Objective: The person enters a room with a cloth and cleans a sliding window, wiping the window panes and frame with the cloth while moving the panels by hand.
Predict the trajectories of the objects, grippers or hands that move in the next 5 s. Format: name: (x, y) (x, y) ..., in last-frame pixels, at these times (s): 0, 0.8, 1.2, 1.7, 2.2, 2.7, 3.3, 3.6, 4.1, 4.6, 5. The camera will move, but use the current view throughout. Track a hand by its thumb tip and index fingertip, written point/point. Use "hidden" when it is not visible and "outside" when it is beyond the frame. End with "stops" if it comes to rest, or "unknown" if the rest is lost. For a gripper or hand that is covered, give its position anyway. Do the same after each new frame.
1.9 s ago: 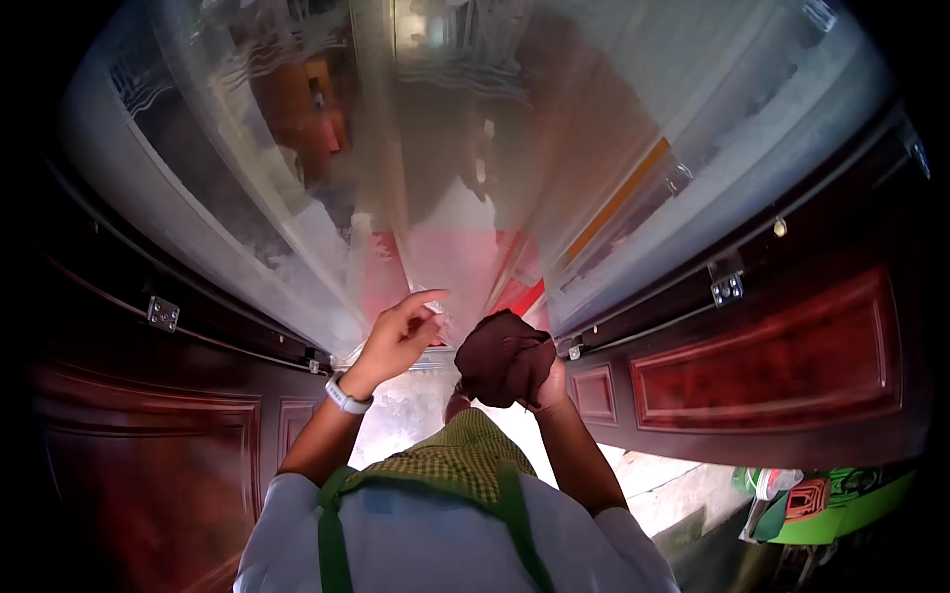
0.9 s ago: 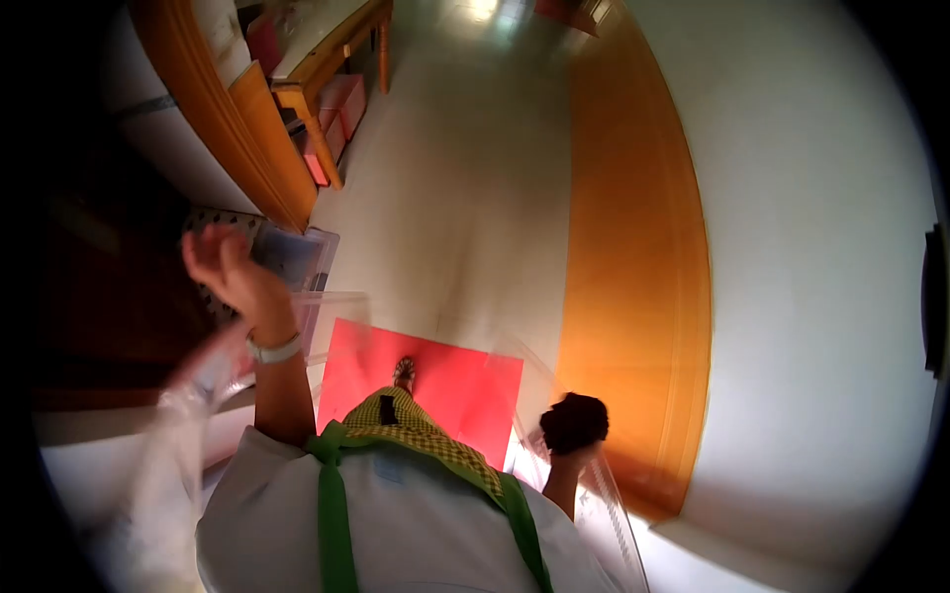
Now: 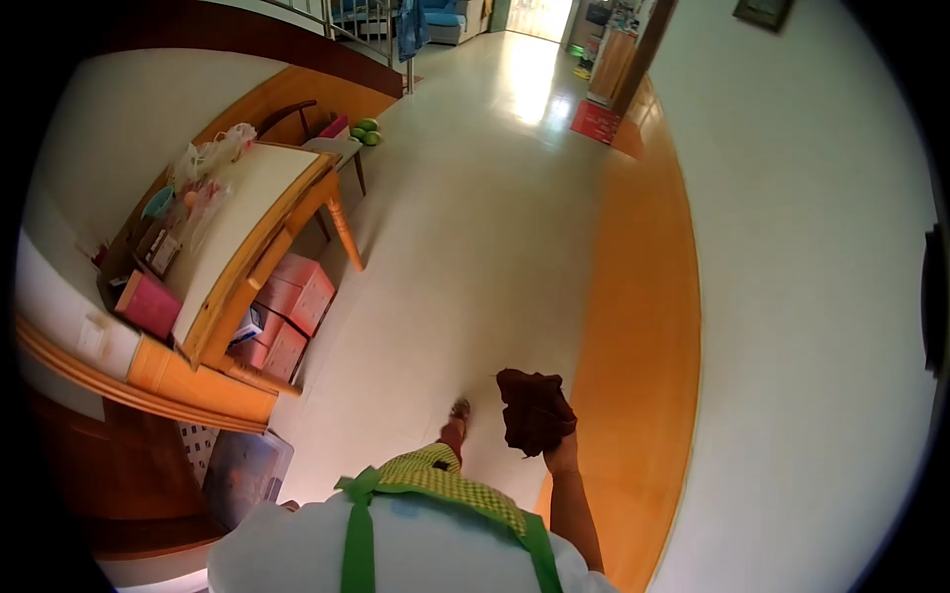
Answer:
dark brown cloth: (534, 411) (516, 128) (505, 90) (617, 82) (590, 54) (620, 56) (649, 58) (668, 67) (704, 101) (737, 134) (755, 154)
left hand: (309, 491)/(303, 497) (422, 329)/(421, 335) (453, 282)/(452, 288) (555, 99)/(554, 102) (591, 61)/(592, 64) (615, 52)/(622, 55) (648, 57)/(650, 58) (661, 65)/(663, 66) (690, 88)/(689, 91) (734, 123)/(734, 125) (771, 165)/(770, 167)
right hand: (565, 405)/(550, 389) (495, 106)/(484, 112) (530, 76)/(524, 76) (630, 79)/(622, 75) (595, 46)/(590, 44) (638, 77)/(637, 79) (645, 58)/(646, 59) (664, 64)/(666, 66) (710, 105)/(707, 102) (743, 138)/(741, 137) (761, 161)/(759, 158)

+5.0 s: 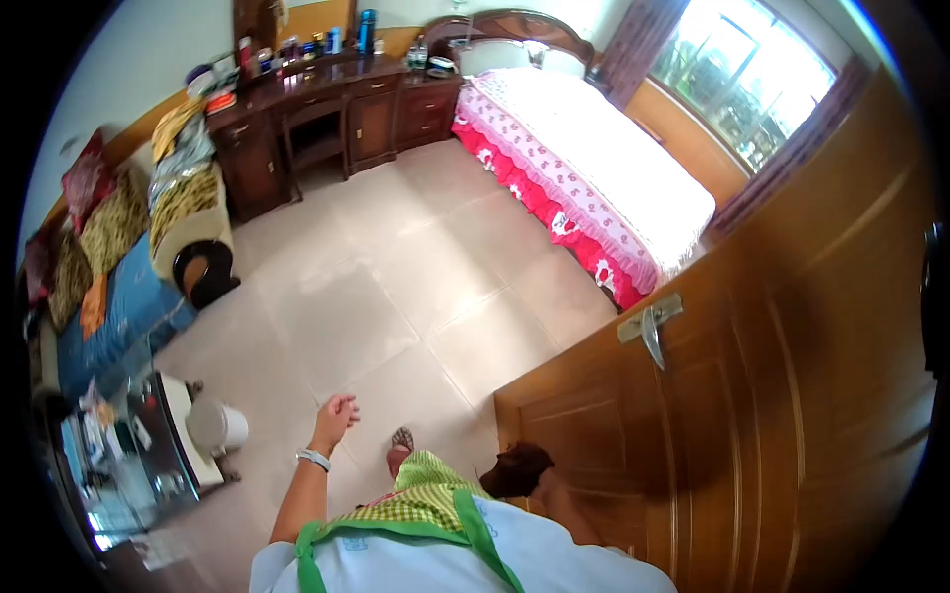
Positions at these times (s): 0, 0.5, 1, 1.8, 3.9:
dark brown cloth: (517, 470) (510, 275) (582, 280) (681, 311) (755, 215)
left hand: (351, 399)/(355, 396) (288, 344)/(289, 346) (480, 185)/(482, 187) (636, 223)/(634, 224) (711, 202)/(711, 203)
right hand: (529, 437)/(520, 448) (523, 258)/(513, 263) (604, 280)/(595, 275) (695, 319)/(688, 315) (758, 214)/(755, 214)

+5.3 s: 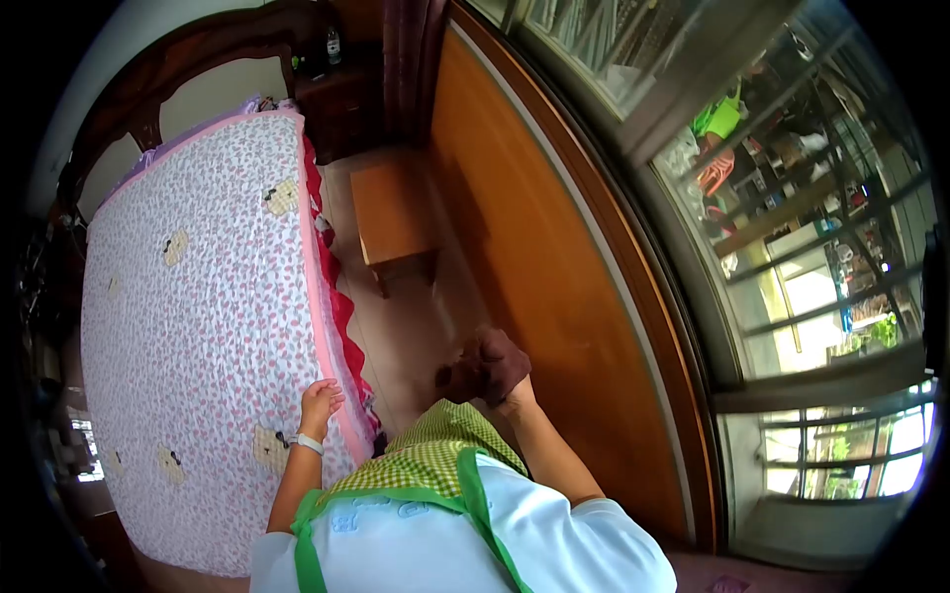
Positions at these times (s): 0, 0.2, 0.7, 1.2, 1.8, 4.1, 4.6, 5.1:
dark brown cloth: (487, 368) (474, 274) (464, 109) (439, 95) (409, 112) hidden hidden (471, 40)
purple curtain: (413, 67) (413, 67) (413, 67) (413, 67) (413, 67) hidden hidden (405, 25)
left hand: (329, 381)/(332, 376) (324, 307)/(328, 304) (314, 212)/(317, 214) (325, 113)/(327, 113) (418, 19)/(426, 17) unknown
right hand: (474, 353)/(472, 347) (465, 256)/(465, 255) (451, 108)/(456, 99) (441, 91)/(446, 83) (417, 105)/(424, 102) unknown

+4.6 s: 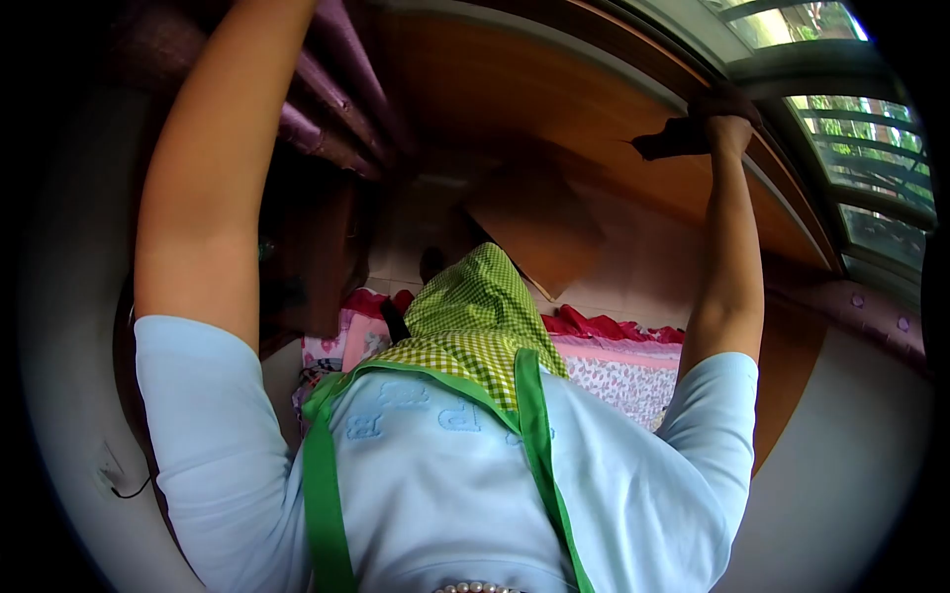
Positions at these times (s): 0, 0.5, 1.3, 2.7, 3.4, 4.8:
dark brown cloth: hidden (698, 120) (700, 117) (690, 115) (678, 225) (670, 226)
purple curtain: hidden (323, 74) (226, 11) hidden hidden hidden

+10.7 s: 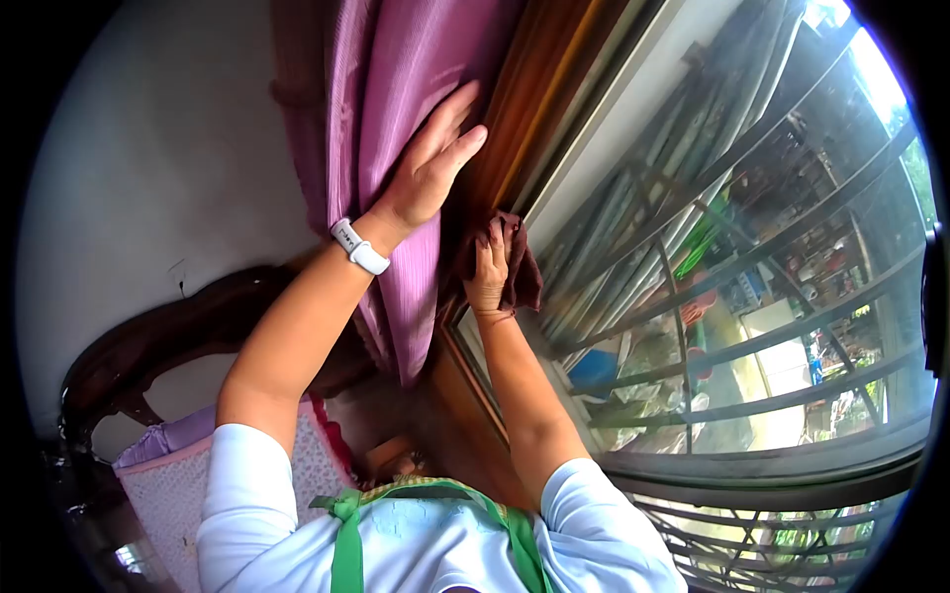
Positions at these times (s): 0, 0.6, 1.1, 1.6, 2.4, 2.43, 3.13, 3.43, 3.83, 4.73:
dark brown cloth: (502, 264) (459, 368) (741, 196) (629, 182) hidden hidden hidden hidden hidden hidden
purple curtain: (383, 148) (370, 245) (379, 229) (420, 161) (466, 32) (466, 23) outside outside outside (509, 8)
left hand: (482, 128)/(474, 85) (437, 287)/(396, 238) (465, 239)/(423, 213) (517, 133)/(520, 103) (564, 93)/(551, 59) (564, 94)/(551, 61) (556, 103)/(545, 65) (554, 101)/(544, 64) (557, 106)/(547, 67) (637, 135)/(612, 80)
right hand: (471, 248)/(476, 226) (492, 337)/(481, 332) (825, 125)/(829, 94) (583, 126)/(589, 82) unknown

